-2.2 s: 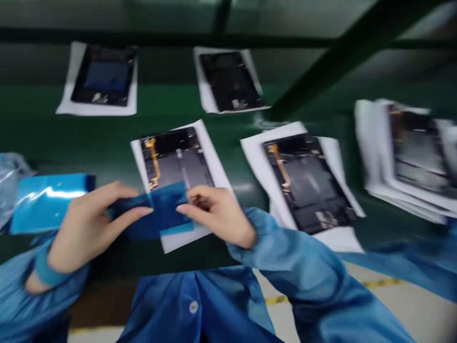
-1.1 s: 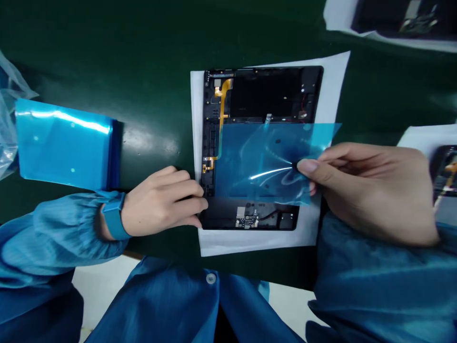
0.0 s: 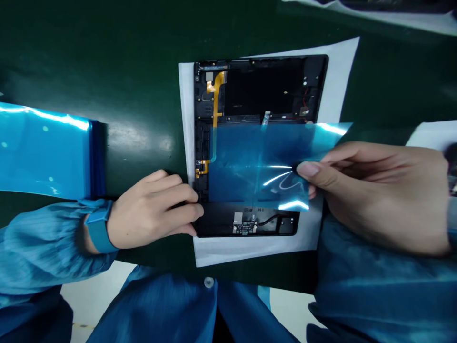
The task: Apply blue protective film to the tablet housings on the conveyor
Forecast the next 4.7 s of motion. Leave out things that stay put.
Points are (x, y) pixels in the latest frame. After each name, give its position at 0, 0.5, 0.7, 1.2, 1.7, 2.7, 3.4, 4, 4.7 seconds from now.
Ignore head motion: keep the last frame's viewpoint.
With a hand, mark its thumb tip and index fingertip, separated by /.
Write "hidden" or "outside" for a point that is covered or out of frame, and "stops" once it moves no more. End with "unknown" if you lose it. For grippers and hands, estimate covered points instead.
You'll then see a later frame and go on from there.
blue protective film: (264, 166) (262, 164) (261, 165) (260, 166) (258, 164) (254, 145) (227, 148) (246, 144) (239, 147)
left hand: (201, 230)/(198, 210) (201, 229)/(197, 209) (200, 230)/(197, 210) (201, 230)/(198, 210) (201, 230)/(198, 210) (232, 149)/(261, 142) (209, 186)/(205, 91) (210, 187)/(205, 89) (209, 163)/(199, 83)
right hand: (294, 164)/(309, 170) (288, 167)/(304, 167) (290, 165)/(306, 168) (290, 165)/(300, 166) (287, 166)/(296, 169) (313, 123)/(308, 130) (211, 166)/(211, 116) (224, 218)/(223, 160) (291, 204)/(282, 171)

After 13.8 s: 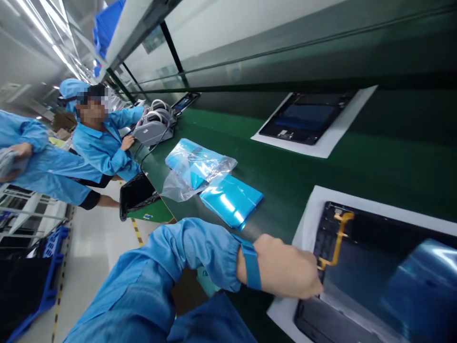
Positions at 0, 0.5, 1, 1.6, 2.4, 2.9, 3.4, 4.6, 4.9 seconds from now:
blue protective film: hidden outside (429, 323) (430, 322) (430, 321) (431, 321) (425, 320) (412, 311) (393, 291)
left hand: (321, 275)/(302, 263) (312, 287)/(313, 288) (315, 298)/(309, 291) (317, 300)/(316, 295) (318, 298)/(314, 292) (318, 299)/(316, 292) (317, 297)/(315, 291) (318, 294)/(322, 286) (327, 263)/(335, 260)

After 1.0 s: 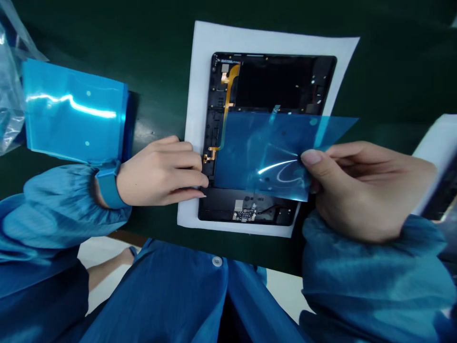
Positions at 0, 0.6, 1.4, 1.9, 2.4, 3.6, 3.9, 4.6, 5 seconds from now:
blue protective film: (268, 155) (268, 154) (268, 154) (269, 153) (266, 155) (259, 152) (250, 144) (247, 139) (225, 140)
left hand: (205, 192)/(202, 185) (207, 192)/(207, 186) (207, 190)/(205, 185) (206, 191)/(206, 183) (206, 190)/(205, 184) (206, 188)/(209, 176) (208, 151)/(215, 142) (223, 142)/(251, 86) (206, 180)/(215, 84)
right hand: (296, 156)/(308, 155) (294, 155)/(307, 155) (295, 156)/(308, 156) (295, 155)/(308, 154) (293, 154)/(304, 153) (286, 154)/(291, 146) (294, 140)/(296, 132) (252, 167)/(245, 147) (209, 168)/(214, 119)

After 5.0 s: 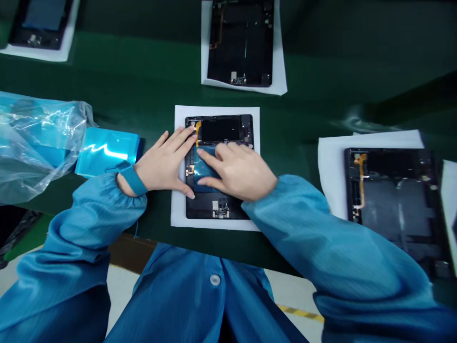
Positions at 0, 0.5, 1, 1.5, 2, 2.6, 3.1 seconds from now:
blue protective film: (208, 167) (221, 164) (221, 167) (216, 167) (218, 172) (312, 21) (226, 57)
black tablet housing on white sheet: (219, 167) (219, 167) (219, 167) (217, 170) (221, 176) (304, 27) (323, 17)
black tablet housing on white sheet: (240, 42) (240, 42) (240, 42) (240, 42) (240, 42) (184, 33) (180, 17)
left hand: (197, 195)/(198, 135) (198, 195)/(197, 135) (193, 195)/(196, 133) (209, 113)/(209, 115) (202, 117)/(200, 122) (154, 65)/(145, 64) (144, 33)/(139, 36)
right hand: (197, 185)/(199, 154) (205, 215)/(206, 180) (239, 211)/(240, 182) (251, 173)/(251, 157) (255, 172)/(250, 163) (348, 28)/(326, 50) (254, 68)/(237, 88)

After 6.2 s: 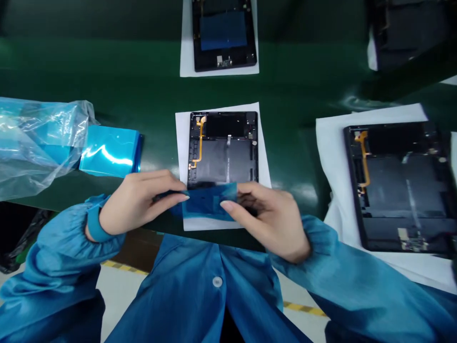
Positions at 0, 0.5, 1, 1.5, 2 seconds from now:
blue protective film: (207, 202) (231, 162) (237, 167) stops
left hand: (185, 197)/(187, 193) (191, 192)/(193, 184) (199, 201)/(195, 195) stops
right hand: (222, 202)/(225, 198) (245, 157)/(252, 160) (250, 160)/(261, 163) stops

